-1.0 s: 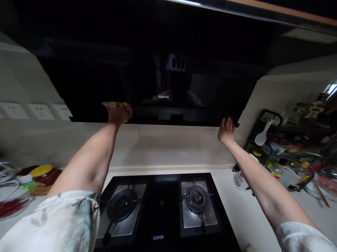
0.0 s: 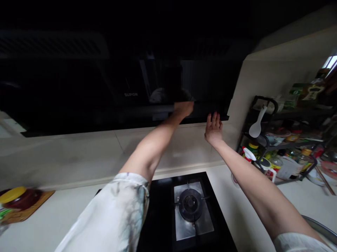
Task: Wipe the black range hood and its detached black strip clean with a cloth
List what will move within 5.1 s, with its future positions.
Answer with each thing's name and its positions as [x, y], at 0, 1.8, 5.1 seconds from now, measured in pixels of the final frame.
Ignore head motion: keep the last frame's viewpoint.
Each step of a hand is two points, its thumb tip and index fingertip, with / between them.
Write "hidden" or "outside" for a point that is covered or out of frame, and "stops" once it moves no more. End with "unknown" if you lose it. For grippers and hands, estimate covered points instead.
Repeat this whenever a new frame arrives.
beige cleaning cloth: [182, 105] [46, 127] hidden
left hand: [193, 102]/[196, 99] [75, 126]/[68, 123] unknown
right hand: [209, 130]/[210, 114] [209, 133]/[215, 115] [211, 134]/[218, 115]

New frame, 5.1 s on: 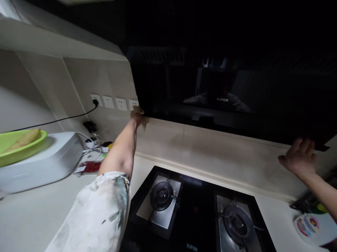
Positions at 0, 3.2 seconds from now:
right hand: [280, 157]/[300, 139] [283, 155]/[289, 136]

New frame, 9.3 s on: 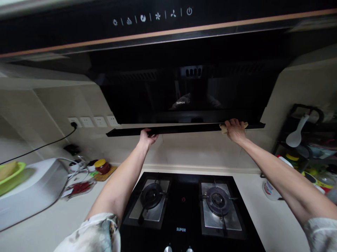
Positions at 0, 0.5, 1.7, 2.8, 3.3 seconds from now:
beige cleaning cloth: [232, 127] [236, 137] [241, 167] [227, 195] [236, 210]
long black range hood strip: [184, 129] [183, 139] [150, 181] [151, 198] [159, 202]
left hand: [150, 129]/[149, 127] [155, 143]/[158, 137] [120, 192]/[123, 177] [143, 210]/[142, 187] [146, 214]/[146, 189]
right hand: [229, 128]/[225, 124] [235, 140]/[232, 138] [235, 166]/[235, 159] [236, 196]/[225, 191] [245, 216]/[232, 207]

